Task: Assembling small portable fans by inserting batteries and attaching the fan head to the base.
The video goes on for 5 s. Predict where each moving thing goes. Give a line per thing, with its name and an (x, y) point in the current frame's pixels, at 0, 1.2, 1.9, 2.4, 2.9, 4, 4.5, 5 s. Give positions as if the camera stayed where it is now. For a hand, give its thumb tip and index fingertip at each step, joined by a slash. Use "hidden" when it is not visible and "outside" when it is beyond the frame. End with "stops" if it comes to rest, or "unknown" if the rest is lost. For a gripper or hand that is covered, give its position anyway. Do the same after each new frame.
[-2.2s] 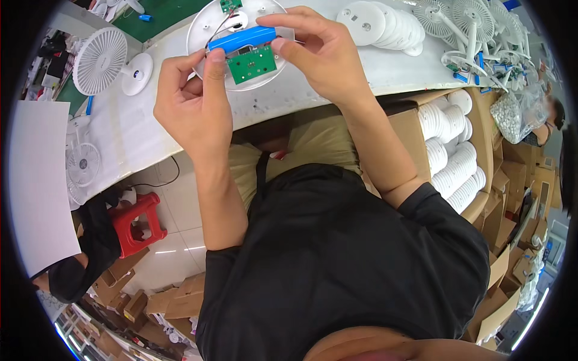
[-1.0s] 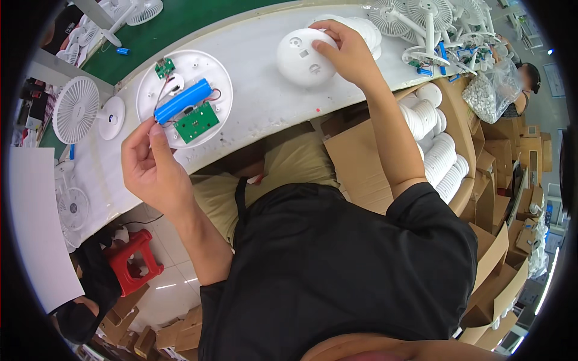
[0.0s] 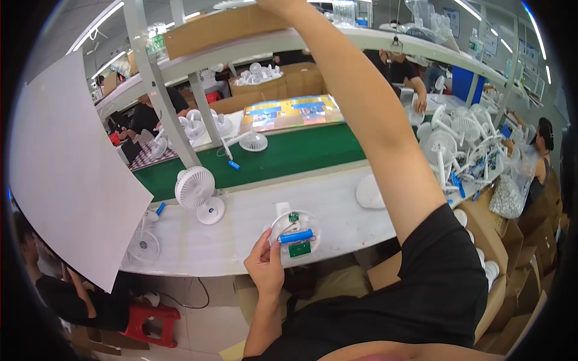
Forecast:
white portable fan with blue battery: (293, 231) (270, 232) (276, 235) (253, 241) (250, 244) (277, 244) (294, 242) (284, 231)
white round base cover: hidden (382, 202) (345, 243) (358, 206) (344, 227) (377, 226) (376, 250) (313, 258)
left hand: (281, 243)/(275, 229) (239, 245)/(227, 225) (245, 251)/(229, 231) (221, 257)/(204, 238) (215, 259)/(197, 240) (244, 261)/(226, 241) (259, 264)/(240, 244) (264, 283)/(249, 263)
right hand: outside (386, 196)/(382, 175) (358, 253)/(366, 218) (357, 227)/(372, 198) (343, 246)/(339, 241) (388, 241)/(388, 219) (398, 243)/(394, 205) (339, 256)/(341, 217)

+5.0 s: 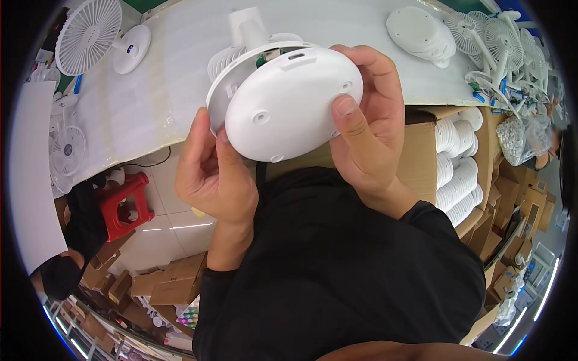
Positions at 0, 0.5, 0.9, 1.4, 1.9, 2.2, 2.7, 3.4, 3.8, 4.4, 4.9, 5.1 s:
white portable fan with blue battery: (250, 56) (237, 67) (246, 83) (273, 110) (275, 138) (346, 183) (334, 245) (331, 296) (331, 256) (325, 302) (326, 243) (283, 81)
white round base cover: (294, 105) (266, 125) (268, 138) (290, 167) (271, 202) (254, 181) (232, 191) (227, 212) (251, 219) (240, 229) (249, 207) (232, 149)
left hand: (223, 134)/(200, 108) (222, 177)/(179, 130) (231, 173)/(195, 123) (253, 193)/(228, 143) (174, 144)/(218, 135) (150, 163)/(216, 143) (127, 149)/(195, 132) (136, 199)/(213, 179) (177, 214)/(239, 194) (149, 206)/(223, 178) (164, 169)/(223, 157) (174, 97)/(203, 98)
right hand: (334, 111)/(345, 52) (309, 138)/(330, 67) (297, 157)/(314, 80) (293, 186)/(284, 128) (282, 192)/(279, 153) (280, 182)/(249, 120) (267, 192)/(231, 114) (259, 230)/(215, 137) (256, 217)/(216, 140) (268, 239)/(218, 123) (273, 233)/(215, 125) (247, 165)/(222, 109)

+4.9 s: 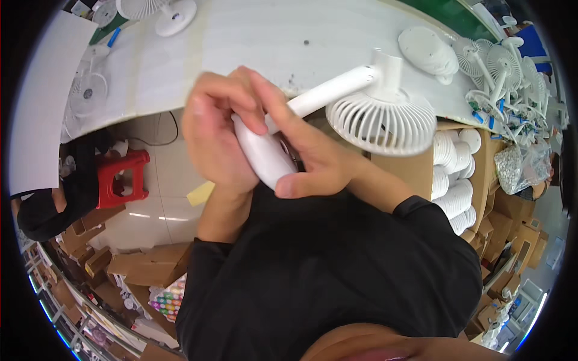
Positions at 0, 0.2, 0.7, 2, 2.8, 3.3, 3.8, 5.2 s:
white portable fan with blue battery: (330, 99) (308, 47) outside outside hidden hidden hidden hidden
white round base cover: (256, 161) (249, 119) outside hidden hidden hidden hidden hidden
white portable fan with blue battery: hidden outside outside (261, 34) (227, 76) (254, 54) (272, 57) (235, 54)
left hand: (191, 104)/(244, 109) (208, 61)/(233, 68) (235, 21)/(232, 19) (255, 58)/(246, 42) (206, 62)/(203, 55) (223, 57)/(220, 56) (237, 74)/(231, 75) (165, 71)/(165, 83)
right hand: (273, 195)/(241, 86) (259, 139)/(246, 83) outside (295, 56)/(289, 41) (233, 48)/(223, 46) (300, 24)/(296, 17) (327, 70)/(327, 62) (371, 24)/(376, 10)

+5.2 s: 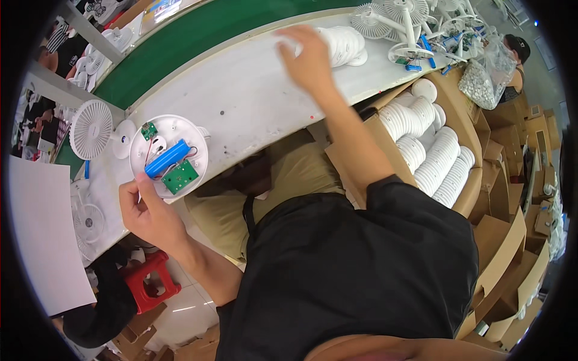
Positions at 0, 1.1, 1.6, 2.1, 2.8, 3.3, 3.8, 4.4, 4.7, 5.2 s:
white portable fan with blue battery: (169, 155) (177, 157) (181, 157) (198, 170) (213, 179) (237, 173) (238, 174) (249, 174) (258, 171) (216, 169)
white round base cover: hidden (189, 180) (190, 183) (199, 192) (216, 235) (209, 231) (206, 234) (208, 233) (210, 240) (195, 221)
left hand: (143, 175)/(147, 184) (190, 195)/(165, 186) (191, 225)/(167, 207) (196, 226)/(172, 205) (171, 220)/(196, 205) (152, 238)/(185, 218) (150, 214)/(187, 205) (149, 211)/(189, 200) (155, 232)/(197, 206) (163, 194)/(190, 184)
right hand: (280, 48)/(276, 34) (237, 151)/(228, 110) (224, 177)/(211, 130) (234, 198)/(210, 157) (230, 230)/(214, 215) (239, 228)/(203, 187) (236, 236)/(197, 184) (240, 243)/(197, 175) (242, 251)/(196, 176) (245, 227)/(194, 176)

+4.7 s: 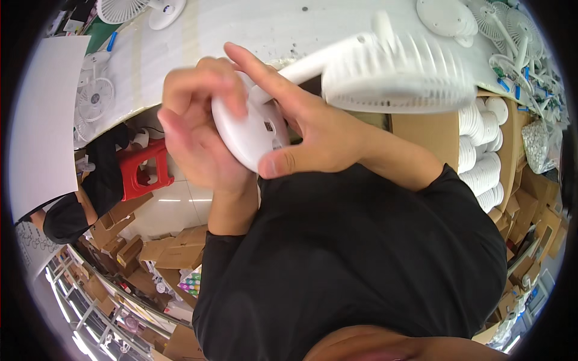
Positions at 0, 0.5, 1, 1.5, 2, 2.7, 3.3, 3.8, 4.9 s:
white portable fan with blue battery: (330, 81) (298, 42) outside hidden hidden hidden hidden hidden hidden
white round base cover: (235, 144) (234, 109) outside outside stops
left hand: (155, 113)/(230, 92) (185, 69)/(227, 66) (252, 13)/(256, 11) outside outside outside outside outside outside
right hand: (262, 171)/(237, 60) (271, 142)/(234, 60) outside outside outside outside outside outside outside

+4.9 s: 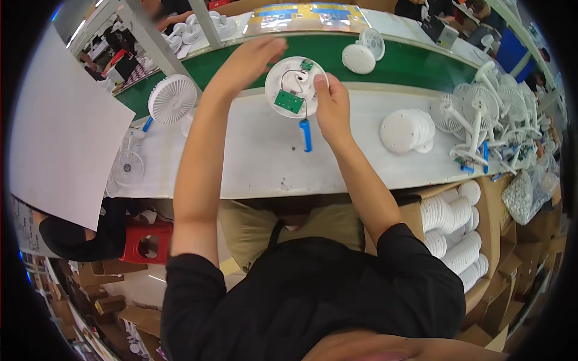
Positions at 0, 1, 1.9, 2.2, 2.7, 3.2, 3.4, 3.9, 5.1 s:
white portable fan with blue battery: (295, 88) (285, 150) (295, 144) (299, 142) (300, 144) (283, 143) (276, 138) (269, 137) (265, 149)
white round base cover: (398, 132) (398, 132) (398, 132) (398, 132) (398, 132) (398, 132) (398, 132) (398, 132) (355, 129)
left hand: (283, 44)/(285, 49) (266, 148)/(262, 142) (267, 146)/(272, 135) (274, 149)/(277, 140) (278, 156)/(279, 150) (270, 143)/(261, 146) (263, 139)/(253, 143) (249, 146)/(243, 140) (239, 158)/(241, 149)
right hand: (310, 81)/(303, 84) (282, 136)/(275, 132) (300, 112)/(295, 105) (336, 178)/(328, 176) (333, 157)/(342, 139) (312, 149)/(307, 137) (302, 148)/(297, 135) (295, 150)/(296, 125) (359, 140)/(367, 120)

